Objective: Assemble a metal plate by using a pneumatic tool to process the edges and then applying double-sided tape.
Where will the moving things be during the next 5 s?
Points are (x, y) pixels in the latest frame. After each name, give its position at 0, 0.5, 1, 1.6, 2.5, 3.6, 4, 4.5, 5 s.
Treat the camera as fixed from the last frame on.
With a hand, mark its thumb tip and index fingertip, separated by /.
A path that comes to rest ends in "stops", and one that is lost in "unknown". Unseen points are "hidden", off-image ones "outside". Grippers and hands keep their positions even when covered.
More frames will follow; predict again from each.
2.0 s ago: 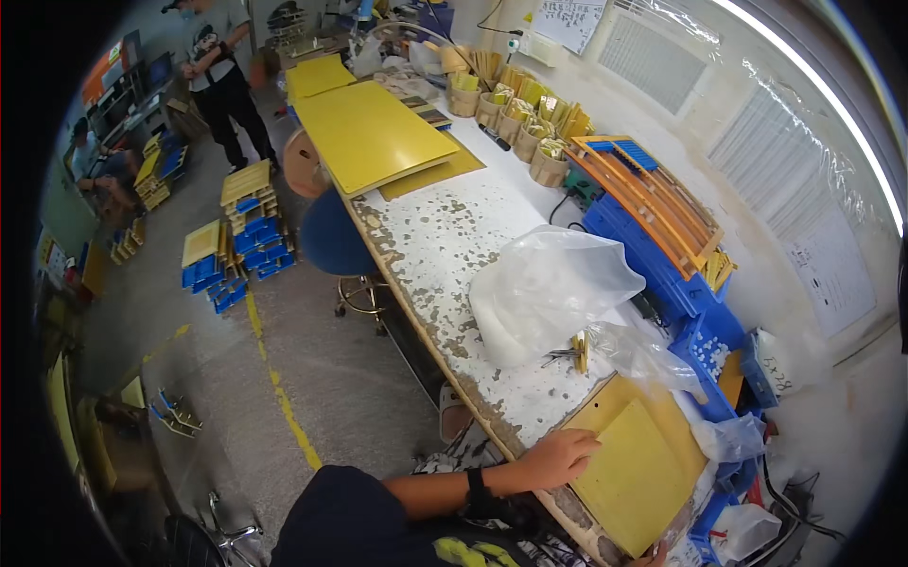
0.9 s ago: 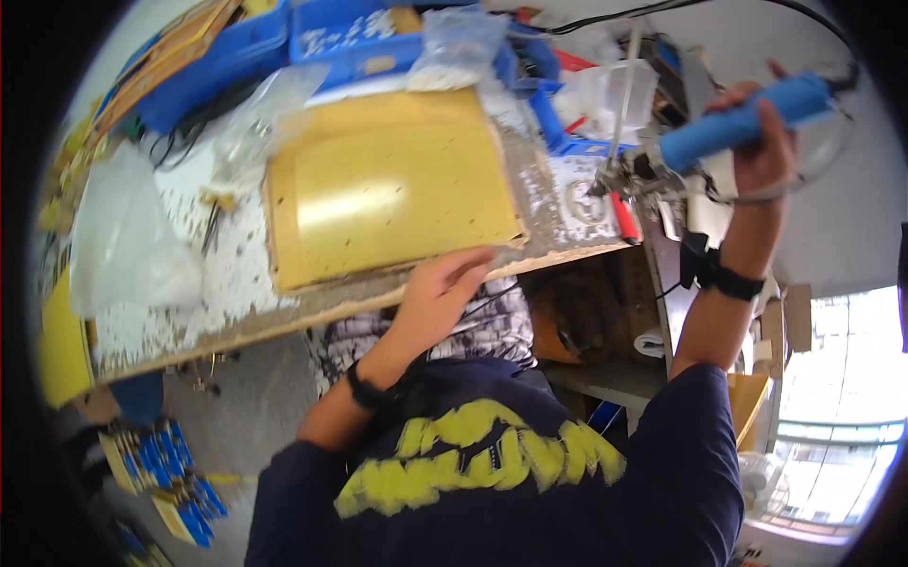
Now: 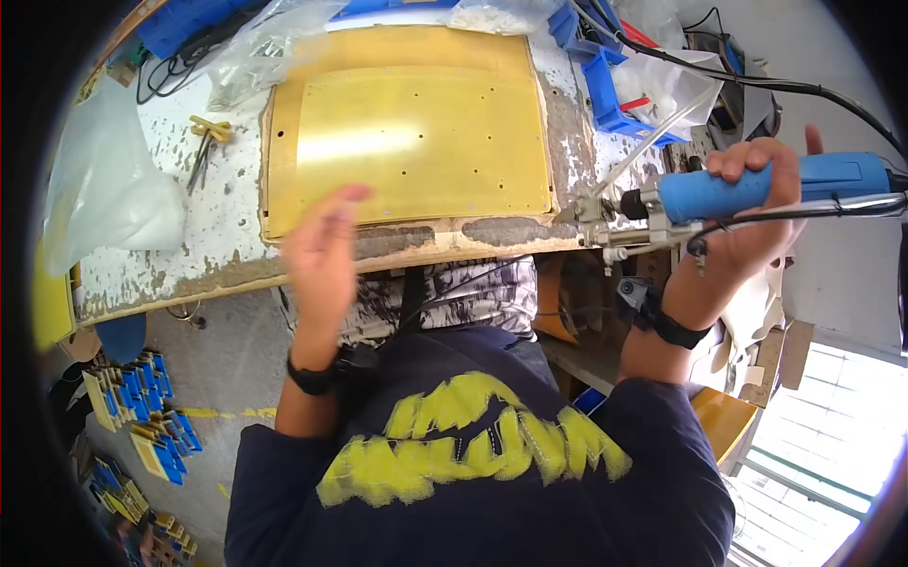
blue pneumatic screwdriver: (731, 193) (707, 178) (698, 170) (697, 157) (698, 79) (699, 164) (699, 166) (700, 163) (753, 187)
left hand: (346, 205)/(356, 185) (297, 190)/(301, 177) (307, 191)/(310, 179) (302, 198)/(304, 184) (291, 188)/(293, 180) (306, 192)/(309, 180) (305, 191)/(308, 178) (304, 189)/(309, 176) (255, 175)/(252, 151)
right hand: (780, 151)/(802, 126) (744, 133)/(769, 118) (741, 118)/(773, 111) (716, 113)/(779, 109) (627, 85)/(722, 100) (716, 113)/(783, 134) (724, 111)/(791, 140) (722, 105)/(791, 141) (788, 155)/(809, 153)

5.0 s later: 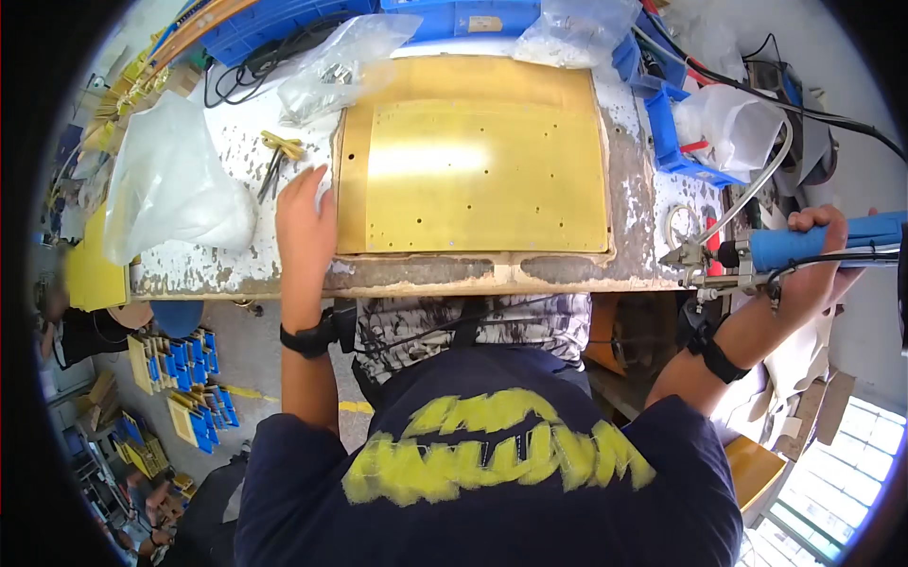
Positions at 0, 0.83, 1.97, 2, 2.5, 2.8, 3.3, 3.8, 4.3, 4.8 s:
blue pneumatic screwdriver: (802, 245) (755, 228) (753, 211) (752, 208) (755, 211) (782, 225) (720, 220) (688, 208) (672, 193) (739, 199)
left hand: (327, 188)/(325, 164) (397, 218)/(383, 178) (401, 214)/(390, 180) (401, 214)/(391, 180) (405, 212)/(395, 179) (569, 247)/(579, 226) (518, 283)/(517, 277) (516, 247)/(510, 240) (519, 243)/(516, 237) (550, 241)/(546, 238)
right hand: (837, 215)/(859, 209) (797, 190)/(822, 176) (779, 152)/(815, 201) (776, 149)/(814, 197) (786, 159)/(817, 176) (836, 187)/(845, 183) (794, 190)/(809, 154) (743, 149)/(783, 136) (699, 122)/(762, 112) (818, 141)/(830, 135)

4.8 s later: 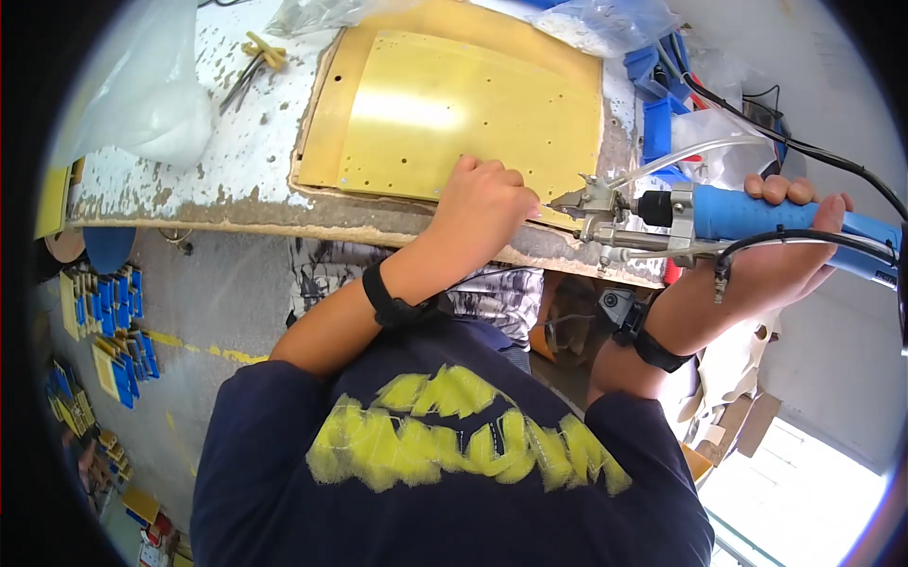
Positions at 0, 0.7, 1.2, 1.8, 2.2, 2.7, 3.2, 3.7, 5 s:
blue pneumatic screwdriver: (745, 218) (785, 263) (753, 156) (745, 148) (746, 140) (746, 137) (748, 116) (750, 140) (779, 111)
left hand: (530, 214)/(526, 210) (568, 249)/(572, 239) (518, 185)/(533, 179) (528, 142)/(545, 135) (561, 102)/(576, 110) (578, 126)/(583, 122) (579, 120)/(584, 119) (584, 118)/(587, 112) (590, 151)/(584, 149)
right hand: (831, 196)/(835, 194) (867, 271)/(863, 240) (787, 123)/(807, 143) (773, 108)/(798, 136) (772, 101)/(793, 126) (770, 94)/(788, 126) (756, 74)/(801, 127) (776, 98)/(800, 133) (815, 87)/(813, 90)

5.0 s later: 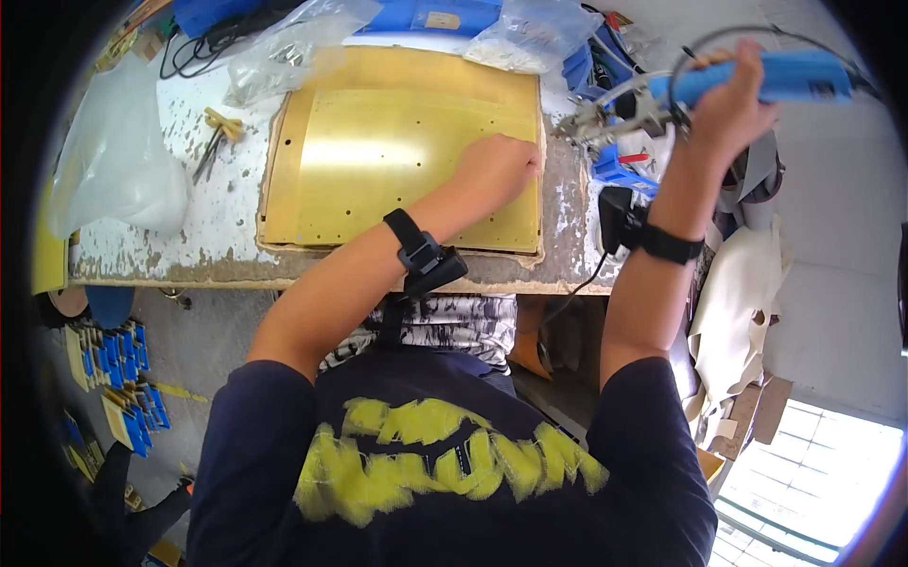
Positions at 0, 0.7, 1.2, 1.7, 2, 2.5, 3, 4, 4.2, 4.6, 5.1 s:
blue pneumatic screwdriver: (714, 84) (660, 48) (668, 43) (707, 46) outside (613, 1) (595, 6) outside outside outside outside
left hand: (536, 171)/(531, 169) (539, 171)/(533, 168) (507, 84)/(506, 99) (536, 116)/(547, 120) (443, 112)/(448, 114) (368, 111)/(384, 109) (374, 108)/(391, 105) (388, 105)/(403, 104) (440, 99)/(445, 101) (474, 105)/(469, 101) (324, 112)/(333, 118)
right hand: (746, 44)/(747, 49) (667, 8)/(695, 24) (669, 5)/(692, 18) (736, 2)/(740, 16) outside outside outside outside outside outside outside

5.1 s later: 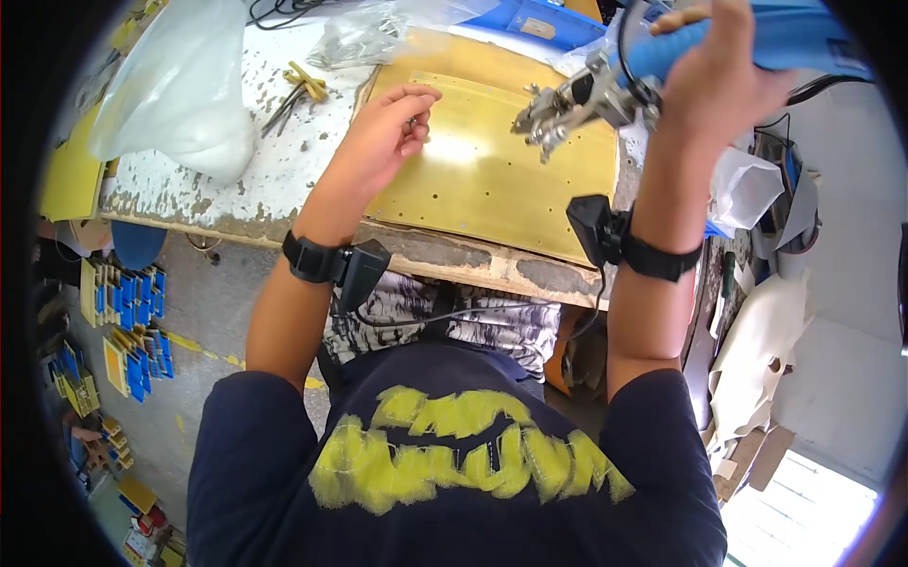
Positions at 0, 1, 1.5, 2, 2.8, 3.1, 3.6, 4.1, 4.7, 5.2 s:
blue pneumatic screwdriver: (688, 50) outside outside outside outside outside outside outside (501, 12) outside
left hand: (429, 91)/(436, 99) (481, 98)/(484, 86) (508, 95)/(503, 87) (396, 91)/(403, 100) (428, 83)/(430, 75) (439, 95)/(438, 81) (447, 76)/(445, 68) (440, 82)/(444, 75) (433, 69)/(435, 80) (441, 75)/(442, 82)

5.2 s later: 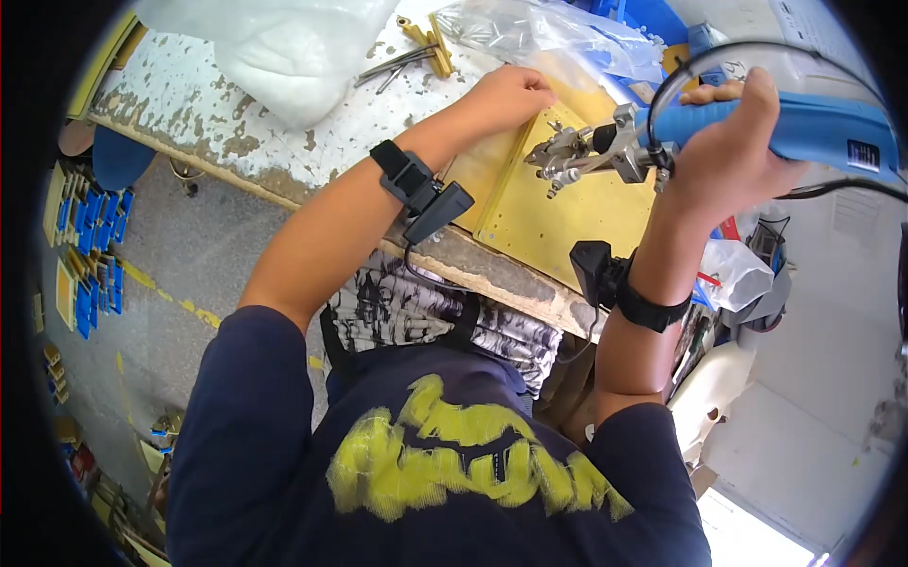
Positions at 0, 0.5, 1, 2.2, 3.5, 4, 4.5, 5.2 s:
blue pneumatic screwdriver: (717, 130) (748, 152) (756, 237) (691, 260) (711, 268) (719, 304) (720, 296) (750, 328)
left hand: (554, 100)/(546, 104) (516, 163)/(530, 148) (492, 137)/(490, 139) (488, 244)/(494, 219) (501, 237)/(498, 224) (477, 224)/(489, 224) (495, 223)/(512, 224) (564, 280)/(556, 269)
right hand: (757, 73)/(761, 94) (799, 109)/(790, 128) (844, 212)/(822, 201) (790, 243)/(785, 195) (820, 261)/(794, 237) (784, 290)/(786, 275) (778, 280)/(785, 269) (813, 333)/(811, 306)

